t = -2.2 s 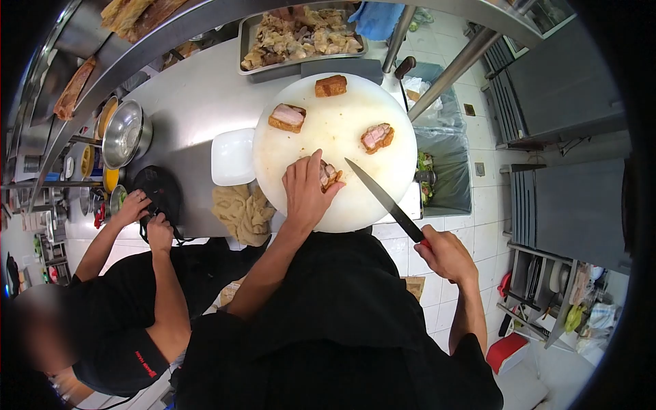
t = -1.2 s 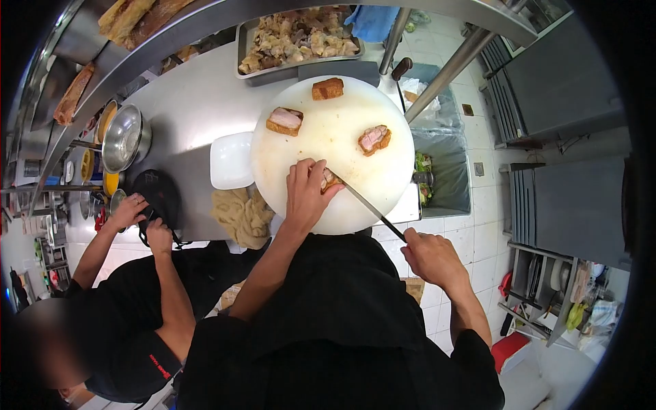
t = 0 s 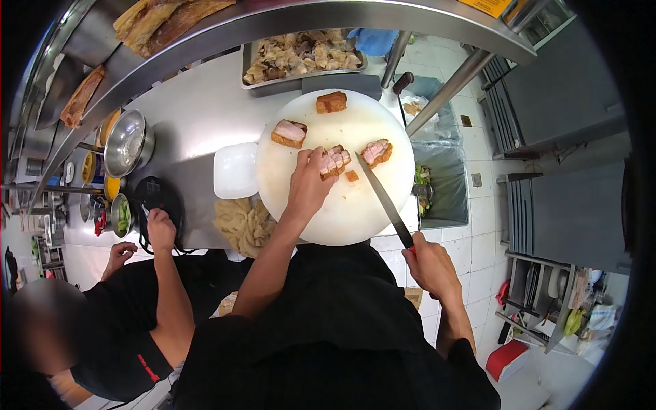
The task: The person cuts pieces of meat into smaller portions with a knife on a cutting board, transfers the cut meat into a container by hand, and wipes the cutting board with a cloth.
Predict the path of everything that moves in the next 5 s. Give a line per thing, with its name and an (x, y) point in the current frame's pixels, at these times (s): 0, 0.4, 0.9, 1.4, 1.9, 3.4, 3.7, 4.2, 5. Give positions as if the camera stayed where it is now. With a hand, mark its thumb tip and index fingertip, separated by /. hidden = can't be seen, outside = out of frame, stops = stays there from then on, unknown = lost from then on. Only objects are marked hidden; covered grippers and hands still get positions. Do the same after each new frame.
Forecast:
red-handled chef's knife: (390, 207) (399, 209) (390, 200) (321, 200) (322, 205) (317, 198) (303, 190) (304, 188) (291, 171)
pink-topped pork belly block: (289, 133) (289, 133) (296, 183) (292, 194) (297, 187) (288, 195) (288, 195) (286, 194) (283, 191)
left hand: (335, 181)/(319, 148) (315, 175)/(302, 145) (302, 198)/(287, 173) (290, 211)/(287, 196) (294, 201)/(296, 193) (327, 148)/(335, 119) (241, 139)/(234, 118) (287, 210)/(282, 201) (249, 216)/(244, 212)
right hand: (407, 252)/(415, 250) (416, 262)/(427, 258) (405, 243)/(414, 241) (350, 237)/(359, 231) (355, 244)/(362, 237) (330, 224)/(341, 218) (325, 228)/(335, 223) (329, 219)/(338, 211) (308, 213)/(320, 208)

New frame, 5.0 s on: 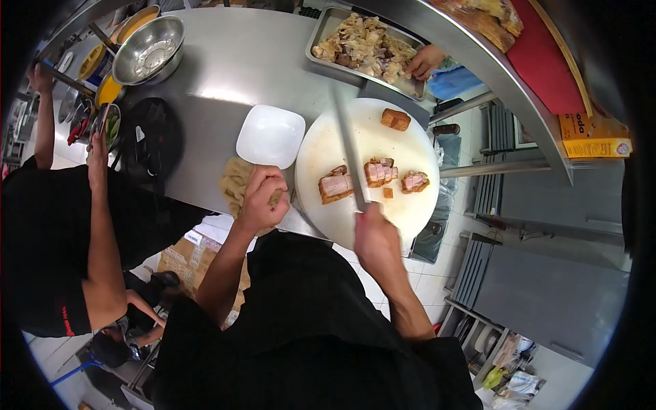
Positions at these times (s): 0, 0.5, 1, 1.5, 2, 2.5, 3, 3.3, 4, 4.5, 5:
red-handled chef's knife: (355, 169) (338, 170) (355, 173) (329, 173) (400, 191) (414, 237) (428, 245) (432, 256) (422, 226) (383, 201) (363, 214)
pink-topped pork belly block: (336, 184) (339, 184) (337, 183) (338, 181) (339, 181) (350, 179) (363, 125) (367, 127) (361, 126) stops
brown crispy-skinned pork block: (396, 120) (396, 120) (396, 120) (396, 120) (396, 120) (396, 120) (396, 120) (396, 120) (334, 190) (331, 190) (340, 186)
left hand: (282, 193)/(282, 188) (319, 202)/(325, 190) (321, 201)/(322, 191) (270, 196)/(269, 188) (319, 198)/(321, 181) (361, 198)/(359, 168) (371, 137)/(371, 118) (378, 128)/(382, 93) (334, 203)/(336, 177) (273, 218)/(271, 199) (333, 200)/(339, 197)
right hand: (356, 216)/(367, 216) (344, 213)/(356, 213) (357, 218)/(369, 219) (336, 209)/(346, 210) (393, 235)/(403, 231) (409, 279)/(414, 280) (418, 282)/(423, 286) (416, 297)/(421, 294) (415, 272)/(420, 262) (393, 251)/(400, 242) (385, 259)/(391, 256)

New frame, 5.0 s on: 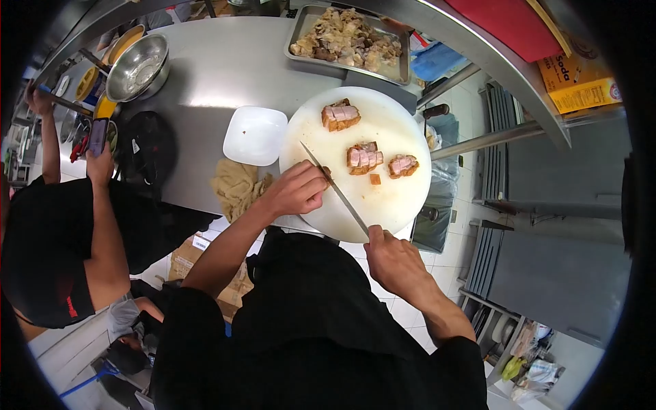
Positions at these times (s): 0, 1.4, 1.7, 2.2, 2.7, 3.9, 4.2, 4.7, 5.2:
red-handled chef's knife: (344, 201) (352, 176) (362, 167) (466, 221) (364, 198) (314, 164) (354, 170) (323, 201) (322, 193)
left hand: (316, 190)/(321, 186) (259, 206)/(257, 193) (336, 158)/(329, 151) (391, 196)/(389, 190) (296, 192)/(296, 185) (311, 197)/(314, 192) (247, 205)/(245, 193) (304, 200)/(311, 193) (303, 196)/(309, 192)
right hand: (371, 246)/(378, 243) (363, 216)/(371, 211) (370, 216)/(378, 207) (442, 259)/(448, 256) (374, 250)/(382, 242) (328, 203)/(337, 197) (365, 223)/(377, 218) (349, 256)/(358, 251) (345, 239)/(352, 235)

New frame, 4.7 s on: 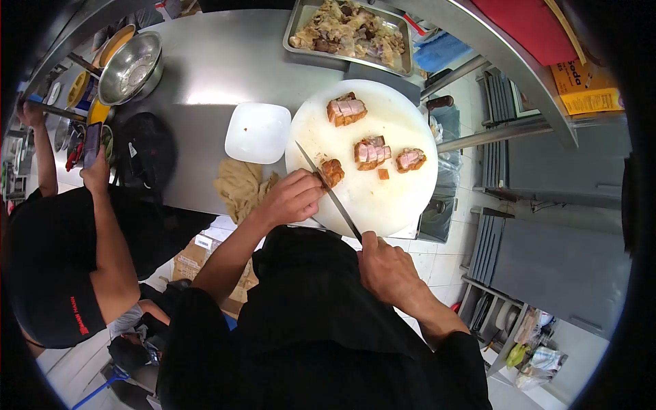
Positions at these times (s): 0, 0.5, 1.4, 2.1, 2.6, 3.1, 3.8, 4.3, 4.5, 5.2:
red-handled chef's knife: (336, 201) (335, 194) (472, 245) (459, 193) (439, 125) stops
brown crispy-skinned pork block: (327, 175) (328, 174) (324, 177) (324, 177) (324, 177) (324, 177) (326, 176) (350, 108) stops
left hand: (313, 198)/(321, 191) (312, 194)/(318, 190) (264, 208)/(266, 193) (262, 207)/(264, 192) (270, 224)/(260, 201) (320, 201)/(304, 172) (321, 193)/(315, 166) (345, 121)/(337, 97) (344, 116)/(335, 92) (342, 124)/(334, 93)
right hand: (362, 254)/(371, 249) (358, 238)/(364, 233) (465, 290)/(472, 272) (457, 184)/(455, 179) (495, 174)/(493, 165) (391, 198)/(392, 187) (339, 192)/(344, 166) (366, 115)/(368, 94) (364, 108)/(365, 92) (359, 118)/(364, 93)

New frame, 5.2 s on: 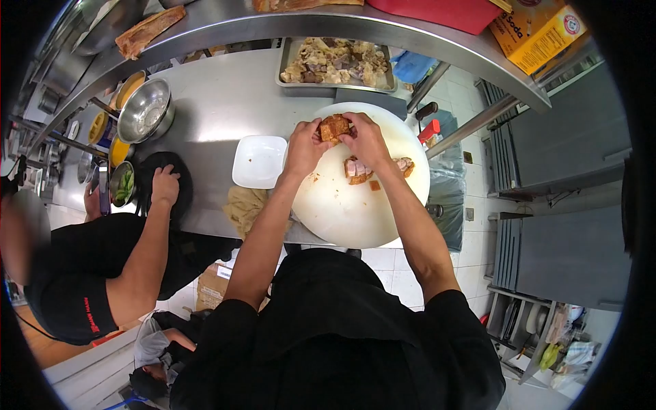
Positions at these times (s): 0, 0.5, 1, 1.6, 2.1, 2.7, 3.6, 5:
diced pork belly block: (358, 169) (358, 169) (358, 169) (362, 171) (370, 161) (399, 162) (404, 161) (260, 165)
pink-topped pork belly block: (334, 134) (337, 134) (362, 164) (362, 164) (371, 156) (401, 158) (405, 159) (257, 163)
brown crispy-skinned pork block: (334, 127) (338, 128) (362, 157) (363, 158) (372, 151) (401, 154) (406, 156) (257, 161)
small pink pork belly block: (405, 166) (405, 166) (405, 166) (405, 166) (405, 168) (406, 169) (407, 169) (254, 167)
left hand: (330, 145)/(319, 118) (336, 147)/(323, 120) (358, 177)/(348, 146) (358, 182)/(347, 142) (367, 175)/(352, 133) (401, 176)/(382, 138) (395, 181)/(386, 139) (248, 169)/(238, 149)
right hand: (343, 137)/(344, 113) (349, 140)/(348, 116) (372, 169)/(376, 144) (373, 176)/(373, 144) (381, 168)/(383, 134) (413, 166)/(410, 134) (411, 176)/(417, 138) (261, 170)/(269, 146)

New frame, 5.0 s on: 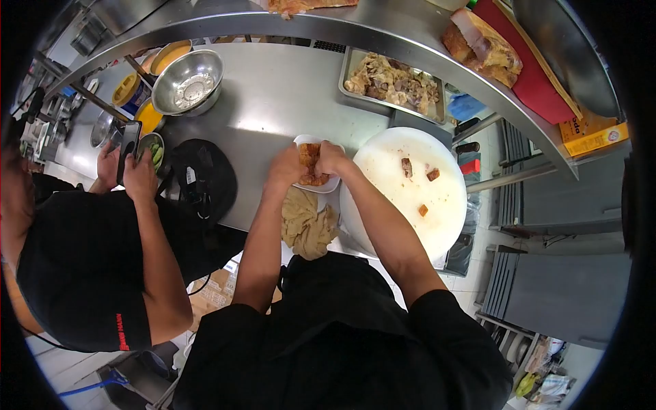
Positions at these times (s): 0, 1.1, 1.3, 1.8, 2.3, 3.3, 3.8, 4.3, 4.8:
small square of pork crackling: (422, 210) (422, 213) (412, 218) (405, 206) hidden hidden hidden hidden hidden
grey-brown meat scrap: (407, 167) (407, 167) (407, 167) (407, 167) (407, 167) (407, 167) (407, 167) (407, 167) (395, 151)
small reddish-brown pork chunk: (433, 174) (433, 174) (433, 174) (433, 174) (433, 174) (433, 159) (328, 149) (332, 157) (332, 157)
left hand: (304, 172)/(295, 149) (308, 232)/(308, 216) (311, 233)/(310, 217) (313, 240)/(311, 223) (313, 238)/(311, 221) (315, 232)/(312, 217) (313, 233)/(311, 217) (298, 220)/(296, 209) (281, 154)/(277, 153)
right hand: (316, 174)/(326, 152) (423, 217)/(426, 208) (422, 226)/(425, 216) (406, 216)/(407, 206) (330, 173)/(326, 164) (438, 161)/(436, 155) (336, 157)/(327, 148) (401, 138)/(400, 136) (397, 155)/(404, 153)

